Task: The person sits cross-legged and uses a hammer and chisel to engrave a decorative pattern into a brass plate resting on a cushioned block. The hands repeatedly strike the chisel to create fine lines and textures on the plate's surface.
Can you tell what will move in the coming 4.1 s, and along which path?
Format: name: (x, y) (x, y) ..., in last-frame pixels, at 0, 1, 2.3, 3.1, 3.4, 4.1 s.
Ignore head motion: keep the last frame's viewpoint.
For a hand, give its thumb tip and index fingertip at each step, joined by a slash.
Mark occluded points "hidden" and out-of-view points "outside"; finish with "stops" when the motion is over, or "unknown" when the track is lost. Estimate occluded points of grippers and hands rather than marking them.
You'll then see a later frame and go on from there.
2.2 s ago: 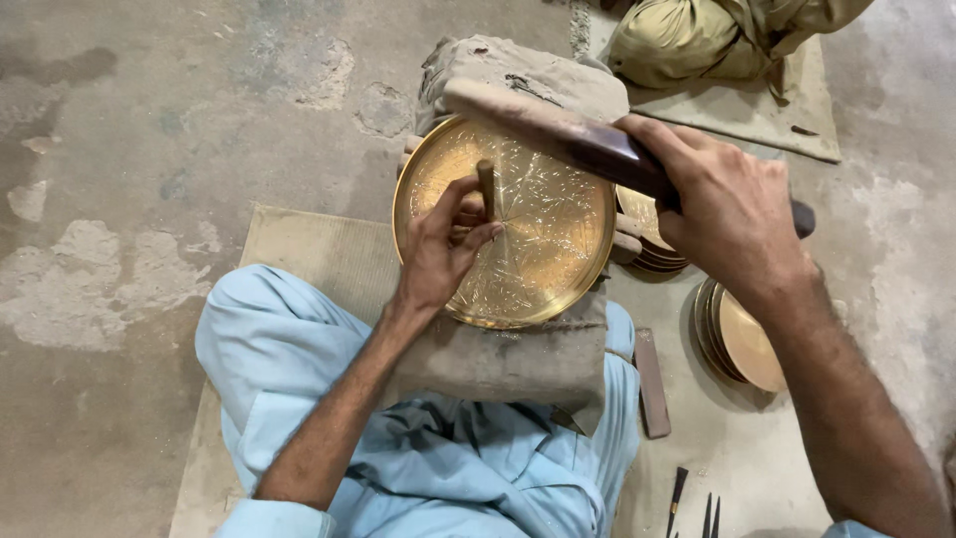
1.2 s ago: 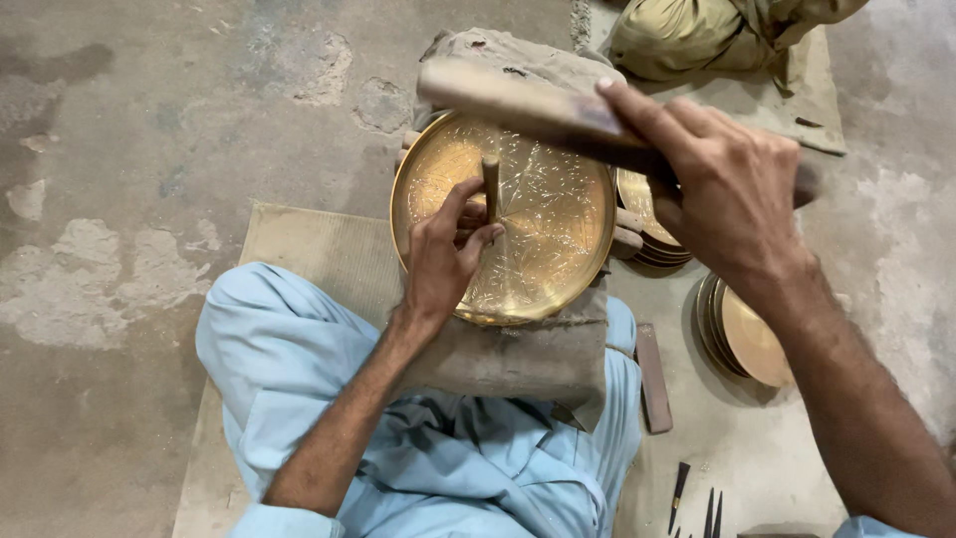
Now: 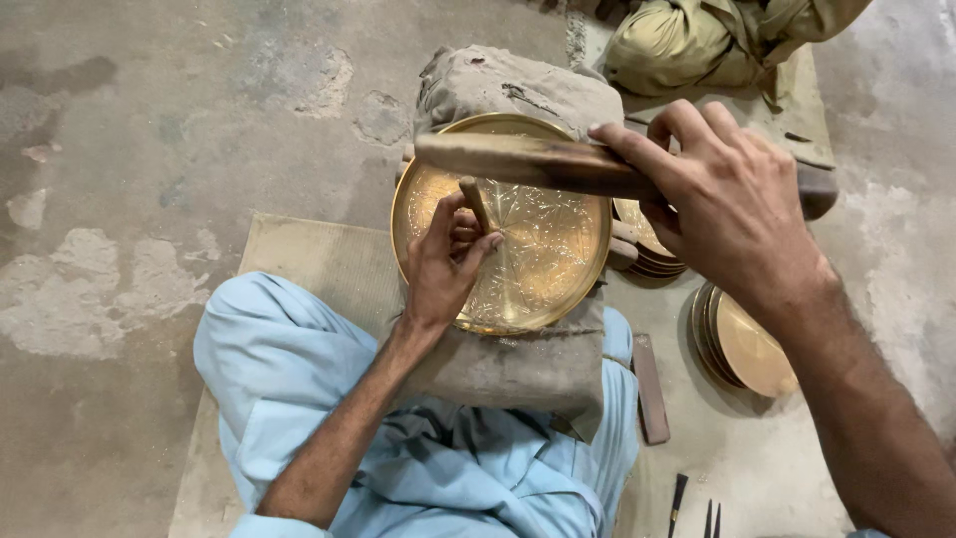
wooden mallet stick: (624, 172) (636, 159) (657, 237) (653, 215) (645, 195) (642, 188)
small metal chisel: (476, 209) (515, 209) (513, 203) (515, 214) (505, 206) (475, 213)
left hand: (496, 233)/(477, 202) (511, 245)/(513, 197) (504, 239)/(513, 186) (503, 242)/(516, 199) (503, 237)/(507, 196) (492, 238)/(470, 200)
right hand: (643, 185)/(607, 128) (672, 217)/(671, 148) (663, 291)/(680, 244) (682, 254)/(649, 183) (666, 209)/(643, 153) (657, 199)/(598, 150)

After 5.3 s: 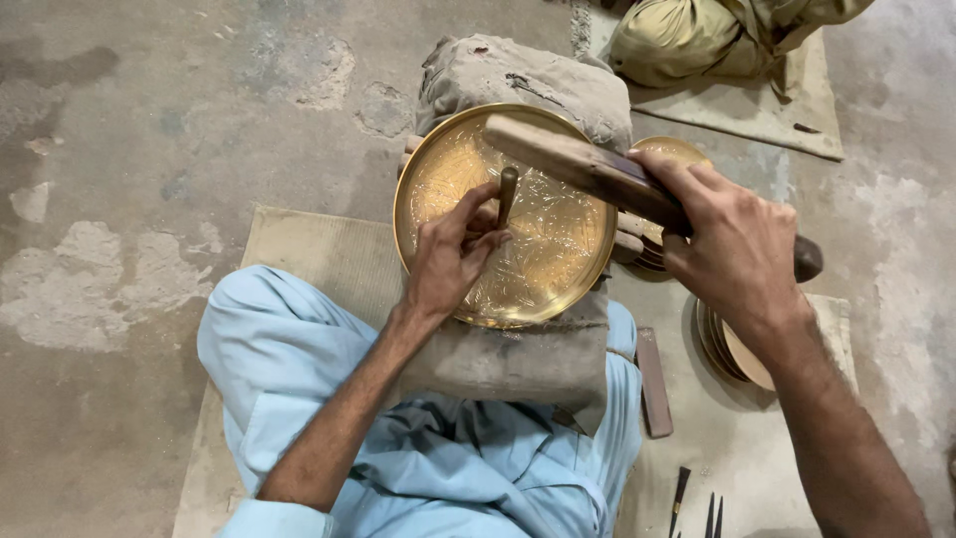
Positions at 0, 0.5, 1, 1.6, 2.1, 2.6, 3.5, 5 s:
wooden mallet stick: (650, 194) (673, 137) (686, 187) (635, 244) (644, 249) (657, 230) (609, 73) (659, 232)
small metal chisel: (505, 202) (519, 208) (537, 219) (546, 228) (543, 226) (471, 175) (492, 194) (539, 212)
left hand: (509, 236)/(504, 190) (515, 241)/(518, 190) (516, 253)/(540, 206) (515, 250)/(547, 213) (513, 255)/(543, 209) (479, 198)/(471, 156) (494, 232)/(490, 178) (515, 240)/(540, 196)
right hand: (665, 227)/(644, 158) (674, 227)/(690, 184) (665, 249)/(689, 212) (664, 288)/(668, 249) (667, 295)/(664, 246) (638, 280)/(658, 251) (573, 134)/(600, 93) (681, 273)/(673, 209)

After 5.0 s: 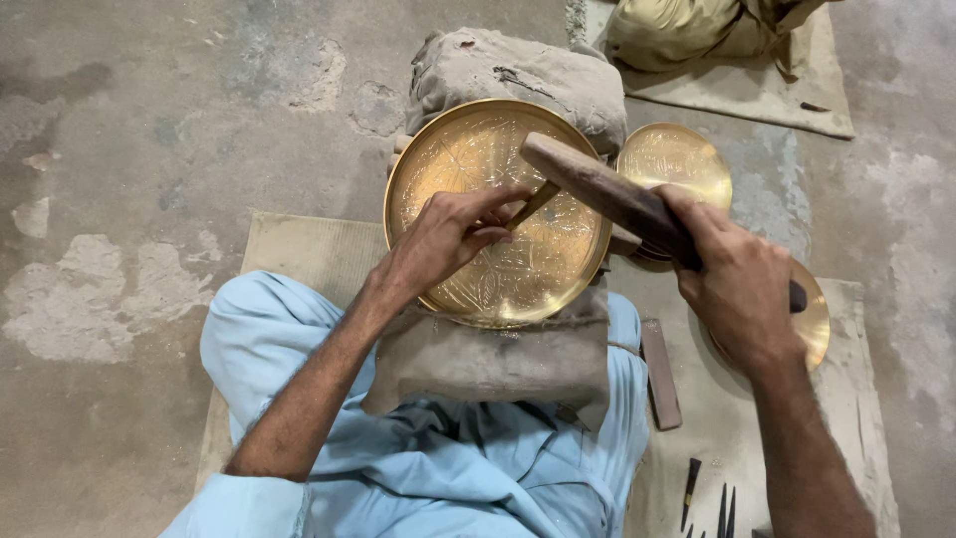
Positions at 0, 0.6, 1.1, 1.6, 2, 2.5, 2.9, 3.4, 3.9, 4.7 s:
wooden mallet stick: (654, 221) (672, 232) (641, 266) (697, 229) (660, 231) (660, 202) (602, 87) (629, 157) (637, 148) (617, 134)
small metal chisel: (530, 206) (543, 223) (533, 213) (539, 220) (536, 218) (513, 196) (471, 187) (472, 193) (489, 188) (467, 198)
left hand: (508, 236)/(530, 190) (510, 247)/(548, 209) (504, 240)/(536, 199) (506, 243)/(544, 202) (507, 240)/(541, 203) (498, 229)/(509, 180) (478, 218)/(467, 175) (487, 221)/(467, 181) (492, 221)/(486, 175) (483, 219)/(467, 189)
right hand: (678, 263)/(667, 197) (667, 272)/(690, 239) (655, 309)/(666, 269) (660, 287)/(690, 249) (671, 275)/(688, 232) (697, 245)/(665, 171) (636, 145)/(627, 47) (664, 178)/(598, 114) (662, 194)/(645, 116) (636, 146)/(590, 92)

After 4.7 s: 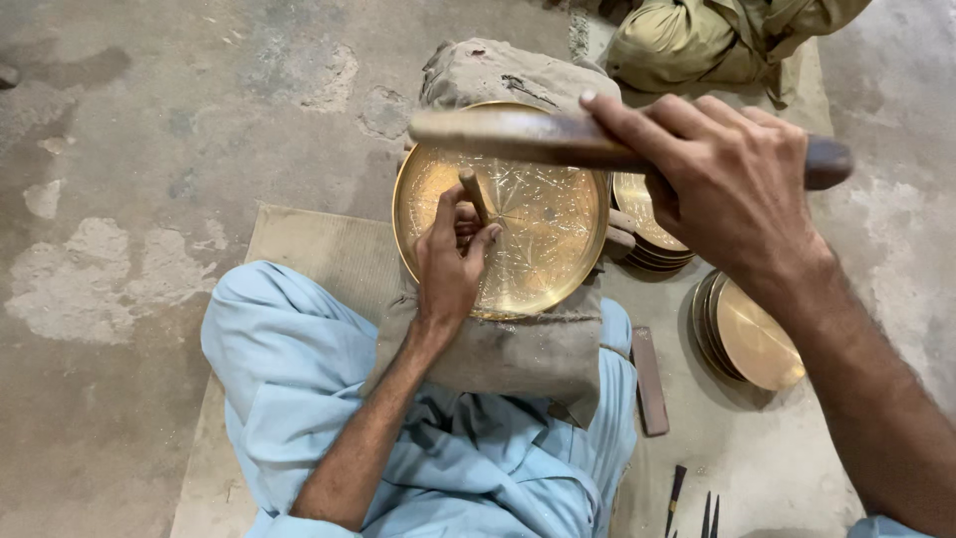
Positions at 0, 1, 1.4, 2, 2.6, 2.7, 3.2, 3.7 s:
wooden mallet stick: (630, 145) (610, 118) (662, 160) (655, 181) (721, 244) (648, 259) (667, 232) (686, 173)
small metal chisel: (476, 200) (474, 198) (487, 197) (526, 195) (562, 231) (560, 235) (505, 195) (519, 198)
left hand: (491, 222)/(478, 192) (495, 223)/(476, 189) (505, 223)/(482, 183) (512, 230)/(526, 187) (526, 250)/(564, 217) (522, 252)/(563, 222) (505, 228)/(506, 181) (506, 235)/(517, 185)
right hand: (647, 158)/(607, 104) (655, 147)/(645, 78) (674, 156)/(625, 120) (693, 218)/(689, 176) (666, 280)/(686, 260) (663, 295)/(672, 263) (664, 290)/(692, 236) (688, 239)/(709, 160)

